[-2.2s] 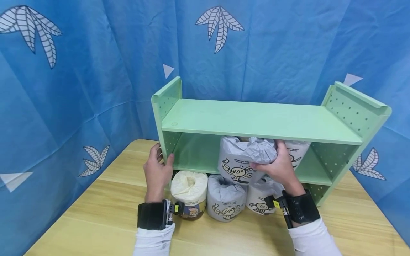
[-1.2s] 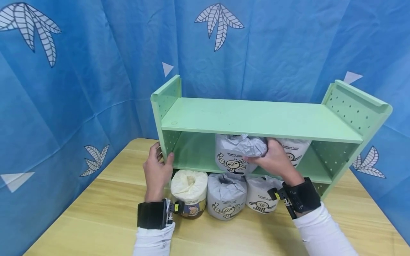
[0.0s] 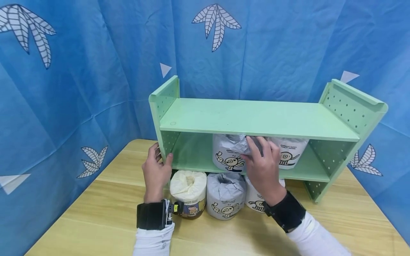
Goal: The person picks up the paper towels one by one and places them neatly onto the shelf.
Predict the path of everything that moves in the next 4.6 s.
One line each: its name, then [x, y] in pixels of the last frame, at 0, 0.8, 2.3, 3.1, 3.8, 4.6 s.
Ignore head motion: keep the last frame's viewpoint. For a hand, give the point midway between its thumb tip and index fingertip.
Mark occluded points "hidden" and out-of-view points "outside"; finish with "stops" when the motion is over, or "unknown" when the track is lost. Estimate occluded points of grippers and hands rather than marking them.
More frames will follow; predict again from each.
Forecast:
right hand: [240, 147] [223, 152] [225, 157] [280, 151] [352, 150] [340, 154]

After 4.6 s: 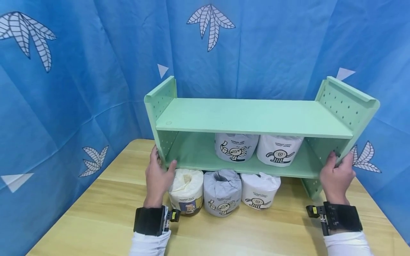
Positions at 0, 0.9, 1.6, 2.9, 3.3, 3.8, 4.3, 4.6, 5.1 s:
cream paper roll with colorful cartoon: [186, 191] [186, 191] [186, 191] [186, 193] [184, 193] [181, 191] [182, 186] [182, 180] [183, 174]
left hand: [160, 153] [173, 170] [176, 184] [177, 186] [175, 186] [171, 185] [172, 178] [172, 173] [173, 166]

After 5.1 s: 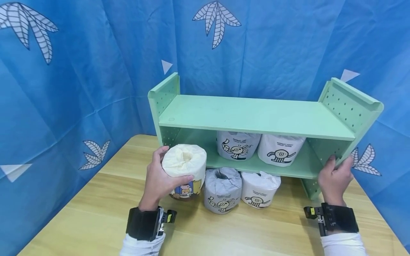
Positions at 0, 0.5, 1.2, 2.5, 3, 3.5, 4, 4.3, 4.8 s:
cream paper roll with colorful cartoon: [184, 171] [183, 167] [181, 161] [185, 151] [186, 150] [190, 147] [191, 146] [193, 145] [194, 144]
left hand: [174, 162] [172, 157] [170, 151] [175, 142] [177, 139] [181, 137] [182, 135] [184, 133] [186, 131]

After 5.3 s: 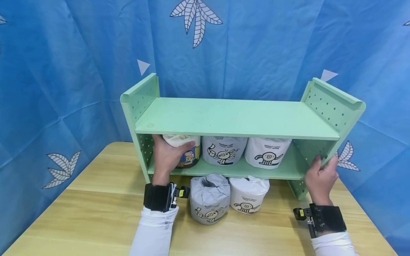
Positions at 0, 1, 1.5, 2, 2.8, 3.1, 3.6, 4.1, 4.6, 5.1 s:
left hand: [173, 132] [176, 135] [176, 136] [174, 137] [165, 139] [170, 141] [193, 163] [196, 181] [200, 191] [202, 191]

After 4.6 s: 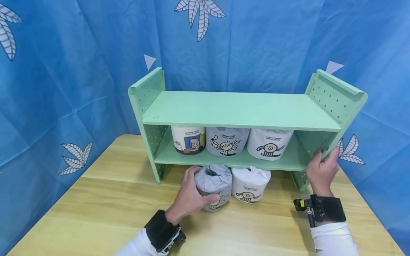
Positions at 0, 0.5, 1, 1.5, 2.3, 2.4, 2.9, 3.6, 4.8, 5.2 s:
grey wrapped paper roll: [213, 187] [213, 187] [213, 186] [214, 189] [215, 193] [216, 193] [218, 194] [221, 195] [218, 179] [217, 169]
left hand: [203, 180] [205, 181] [206, 181] [206, 183] [207, 184] [208, 184] [209, 186] [213, 186] [209, 172] [207, 161]

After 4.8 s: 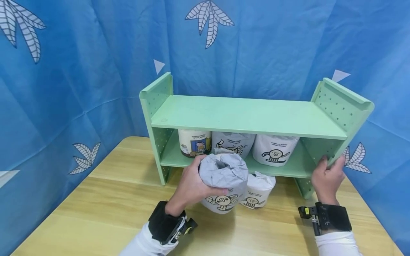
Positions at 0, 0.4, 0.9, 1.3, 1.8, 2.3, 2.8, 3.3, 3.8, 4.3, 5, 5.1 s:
grey wrapped paper roll: [224, 183] [223, 172] [222, 167] [222, 163] [221, 162] [221, 162] [220, 160] [220, 167] [221, 158] [224, 146] [227, 125] [227, 123]
left hand: [215, 175] [213, 164] [212, 159] [213, 155] [211, 153] [211, 153] [210, 151] [211, 157] [211, 151] [213, 138] [216, 116] [217, 114]

